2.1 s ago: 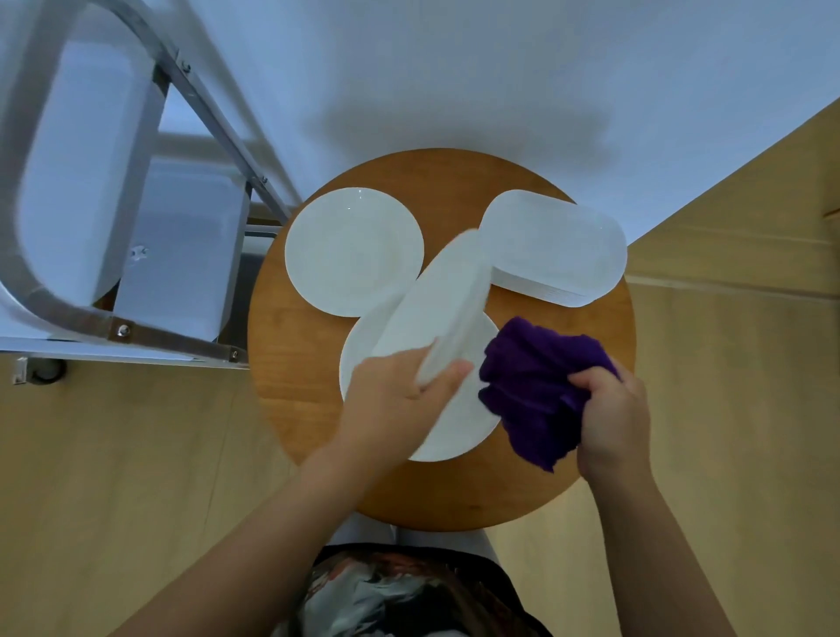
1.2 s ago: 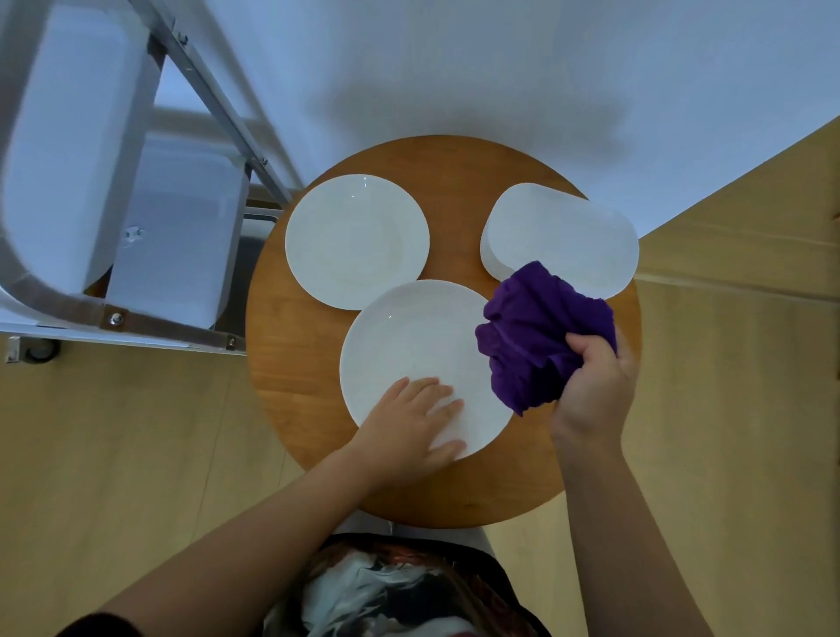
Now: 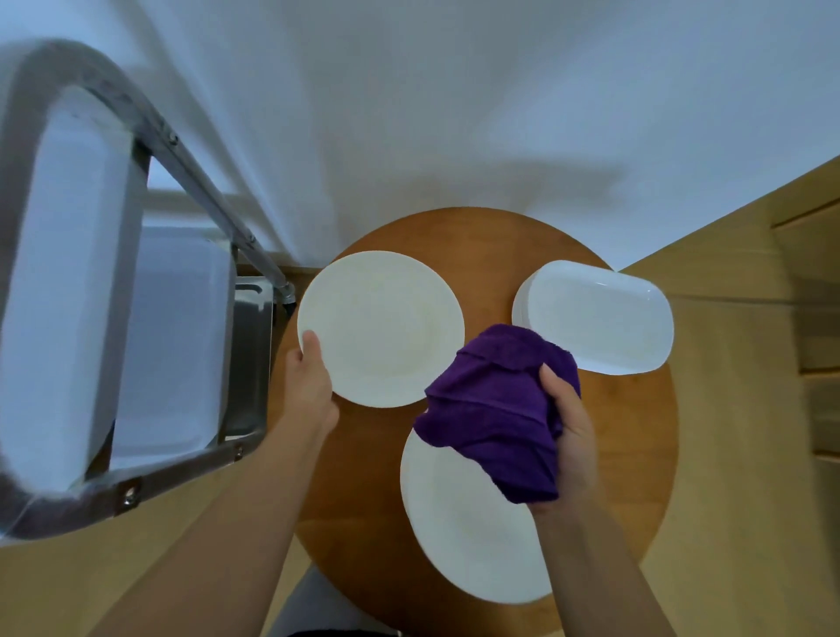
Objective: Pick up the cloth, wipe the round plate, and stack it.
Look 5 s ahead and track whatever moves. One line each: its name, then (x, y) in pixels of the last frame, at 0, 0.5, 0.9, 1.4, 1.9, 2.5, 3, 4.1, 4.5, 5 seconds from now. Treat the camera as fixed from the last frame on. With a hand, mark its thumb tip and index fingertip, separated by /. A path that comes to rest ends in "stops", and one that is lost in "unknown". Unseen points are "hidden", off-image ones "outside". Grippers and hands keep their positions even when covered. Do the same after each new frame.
purple cloth: (499, 408) (436, 366) (532, 415) (574, 371) (553, 438) (584, 510) outside (760, 516) (696, 440) (800, 423)
round white plate: (381, 328) (464, 377) (585, 487) (579, 485) (665, 524) (631, 548) (723, 595) outside (796, 579) outside
left hand: (310, 328)/(314, 329) (349, 329)/(401, 337) (428, 399)/(467, 392) (423, 403)/(463, 381) (465, 444)/(513, 416) (439, 402)/(489, 391) (414, 404)/(466, 400) (589, 440)/(589, 559) (436, 419)/(511, 436) (546, 439)/(595, 406)
right hand: (536, 368)/(508, 352) (395, 439)/(433, 328) (427, 473)/(436, 392) (517, 402)/(534, 329) (490, 457)/(465, 383) (567, 593)/(548, 533) (816, 578)/(716, 455) (695, 593)/(738, 398) (685, 470)/(679, 359) (761, 443)/(741, 364)

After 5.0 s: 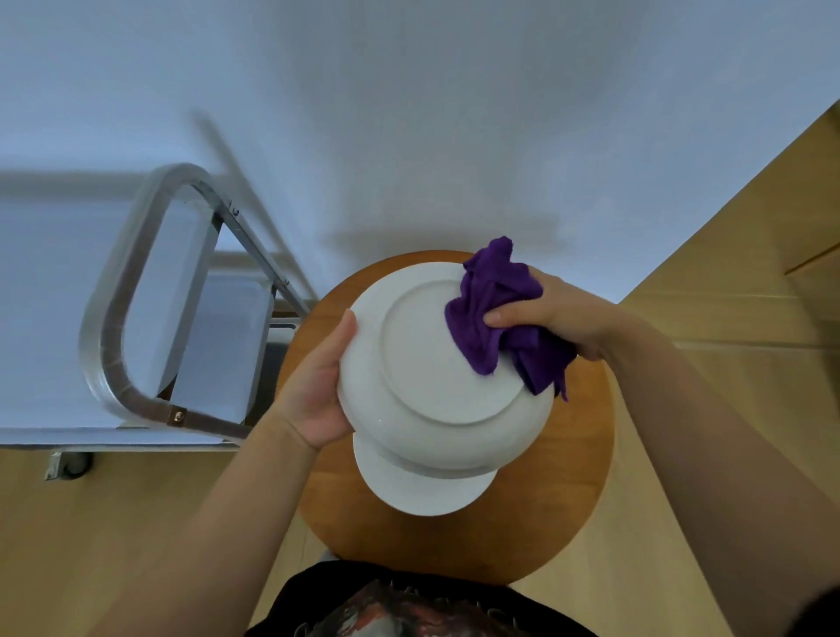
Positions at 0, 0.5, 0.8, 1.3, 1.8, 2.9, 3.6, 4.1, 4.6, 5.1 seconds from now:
purple cloth: (501, 313) (483, 360) (501, 343) (486, 372) (518, 341) (528, 430) (562, 328) (431, 448) (533, 442) (531, 433)
round white plate: (444, 368) (424, 316) (433, 372) (420, 369) (422, 357) (451, 381) (420, 381) (413, 395) (430, 436) (429, 434)
left hand: (360, 315)/(407, 314) (416, 317)/(434, 311) (372, 321)/(401, 321) (408, 342)/(407, 333) (423, 346)/(416, 320) (493, 448)/(514, 386) (341, 349)/(368, 337) (349, 360)/(371, 350) (371, 401)/(393, 400) (373, 415)/(359, 407)
right hand: (476, 321)/(471, 284) (467, 331)/(466, 332) (475, 345)/(479, 322) (474, 351)/(479, 352) (492, 324)/(505, 318) (502, 375)/(493, 362) (520, 330)/(537, 327) (402, 484)/(385, 469) (533, 428)/(539, 442) (516, 408)/(524, 419)

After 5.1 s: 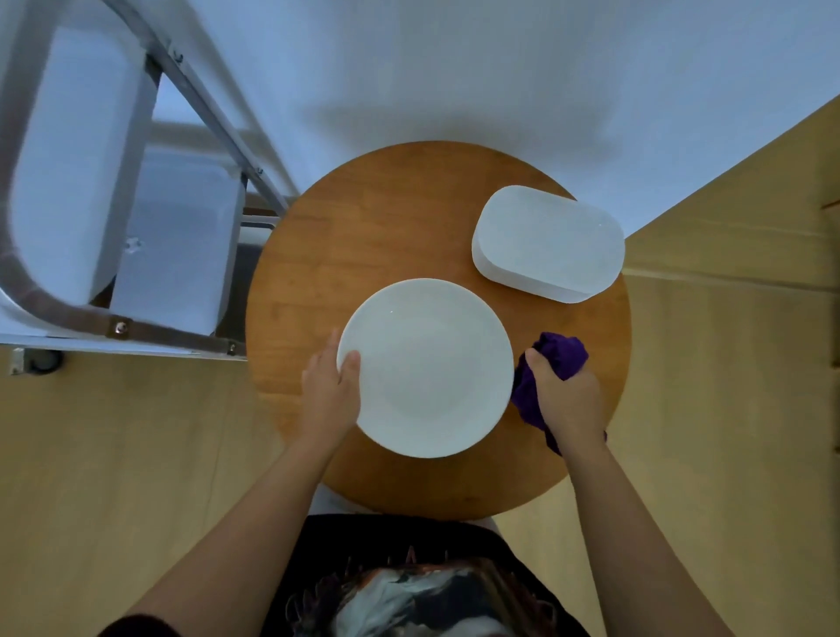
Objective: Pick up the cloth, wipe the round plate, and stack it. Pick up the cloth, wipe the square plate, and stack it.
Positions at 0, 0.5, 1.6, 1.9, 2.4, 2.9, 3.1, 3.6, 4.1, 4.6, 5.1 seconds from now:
purple cloth: (546, 376) (518, 367) (432, 265) (430, 267) (512, 262) (651, 275) (625, 283) (595, 332) (532, 413) (533, 421) (517, 416)
round white plate: (425, 366) (426, 365) (353, 234) (350, 232) (342, 226) stops
stack of round white plates: (425, 372) (427, 370) (356, 240) (353, 238) (344, 240) stops
rectangular white plate: (550, 239) (550, 239) (550, 239) (550, 239) (550, 239) (544, 247) (541, 248) (507, 312) (442, 397) (430, 411) (427, 411)
stack of rectangular white plates: (546, 251) (546, 251) (546, 251) (546, 251) (546, 251) (544, 250) (541, 251) (507, 314) (442, 399) (430, 414) (414, 445)
left hand: (361, 343)/(345, 330) (359, 336)/(375, 332) (289, 199)/(305, 204) (289, 199)/(302, 206) (468, 225)/(469, 205) (499, 208)/(482, 213) (490, 206)/(477, 214) (438, 277)/(435, 284) (364, 374)/(366, 368) (350, 389)/(351, 372) (354, 384)/(347, 394)
right hand: (532, 346)/(539, 359) (492, 343)/(481, 348) (423, 223)/(408, 228) (417, 212)/(412, 227) (527, 217)/(511, 235) (652, 238)/(639, 254) (613, 238)/(609, 246) (576, 297)/(572, 302) (510, 378)/(509, 380) (519, 392)/(516, 404) (498, 399)/(504, 400)

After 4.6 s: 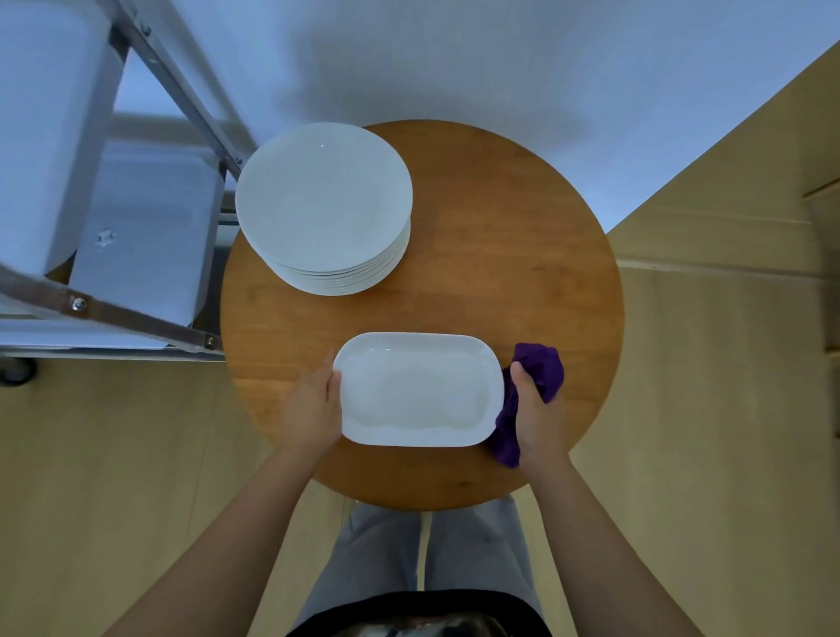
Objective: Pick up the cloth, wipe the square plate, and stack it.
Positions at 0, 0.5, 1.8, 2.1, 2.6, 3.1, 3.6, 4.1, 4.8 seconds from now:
purple cloth: (528, 391) (510, 386) (443, 326) (384, 335) (391, 409) (443, 395) (361, 447) (324, 204) (489, 377)
rectangular white plate: (419, 389) (414, 388) (421, 373) (442, 360) (419, 349) (347, 332) (231, 319) (292, 432) (215, 192)
stack of rectangular white plates: (419, 391) (402, 424) stops
left hand: (332, 366)/(334, 351) (335, 361)/(329, 373) (310, 300)/(353, 313) (279, 281)/(338, 303) (226, 244)/(308, 289) (134, 184)/(237, 217) (112, 252)/(211, 269) (183, 239)/(268, 330) outside/(179, 171)
right hand: (511, 361)/(509, 375) (489, 369)/(496, 370) (384, 321)/(448, 260) (311, 358)/(333, 277) (381, 453)/(338, 412) (443, 424)/(449, 403) (387, 441)/(383, 441) (358, 312)/(333, 149) (325, 320)/(391, 171)

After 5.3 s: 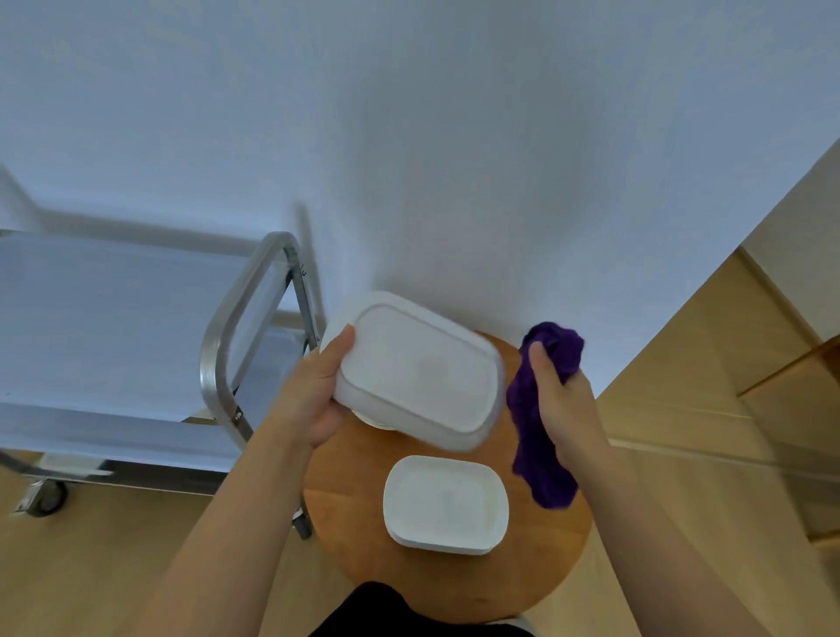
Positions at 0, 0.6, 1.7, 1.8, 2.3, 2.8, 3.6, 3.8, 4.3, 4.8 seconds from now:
purple cloth: (541, 410) (414, 370) (519, 357) (530, 354) (503, 302) (476, 338) (537, 445) (561, 426) (551, 400) (543, 402)
rectangular white plate: (416, 370) (398, 467) (429, 352) (449, 373) (439, 372) (424, 341) (456, 356) (496, 377) (485, 416) (487, 414)
left hand: (358, 329)/(377, 330) (396, 419)/(419, 374) (398, 327)/(384, 314) (387, 330)/(408, 331) (421, 346)/(435, 342) (403, 331)/(415, 324) (456, 346)/(448, 343) (493, 386)/(487, 386) (487, 447)/(501, 425) (458, 436)/(454, 427)
right hand: (529, 341)/(521, 366) (402, 397)/(383, 334) (500, 339)/(513, 337) (509, 338)/(518, 327) (490, 312)/(491, 287) (474, 335)/(457, 301) (551, 428)/(558, 440) (572, 417)/(573, 422) (556, 400)/(554, 399) (551, 404)/(555, 404)

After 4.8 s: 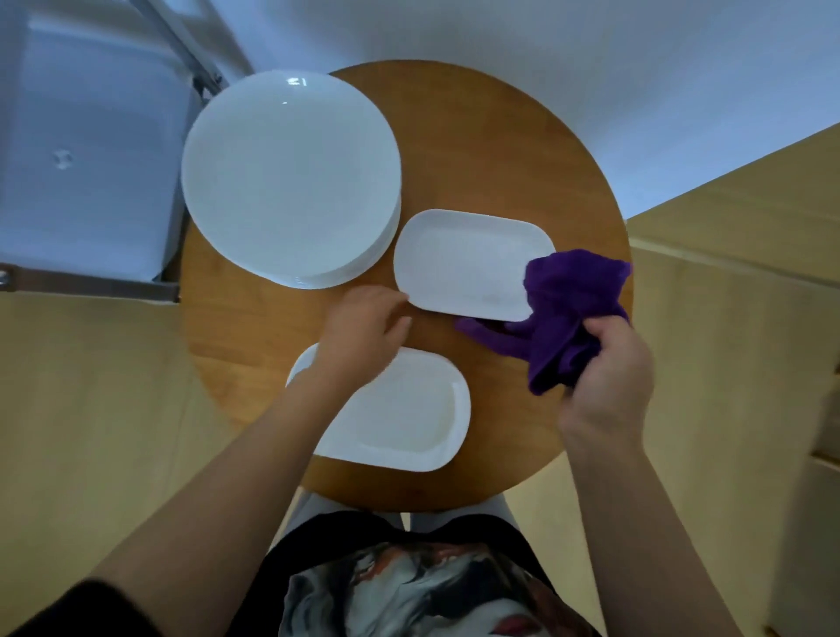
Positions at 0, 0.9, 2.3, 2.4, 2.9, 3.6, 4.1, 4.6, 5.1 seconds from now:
purple cloth: (564, 315) (478, 437) (333, 376) (304, 384) (289, 424) (322, 368) (326, 462) (403, 423) (413, 439)
rectangular white plate: (388, 408) (359, 401) (374, 410) (376, 409) (370, 412) (329, 392) (351, 456) (304, 416) (381, 335)
left hand: (405, 315)/(405, 293) (282, 352)/(277, 352) (241, 361)/(301, 375) (234, 361)/(297, 368) (232, 352)/(296, 381) (230, 304)/(283, 347) (230, 355)/(296, 391) (179, 348)/(222, 387) (240, 330)/(287, 335)
right hand: (581, 315)/(588, 333) (502, 442)/(491, 492) (270, 402)/(335, 340) (256, 421)/(293, 357) (276, 506)/(262, 460) (316, 416)/(327, 355) (264, 406)/(284, 321) (405, 360)/(440, 341) (404, 390)/(423, 375)

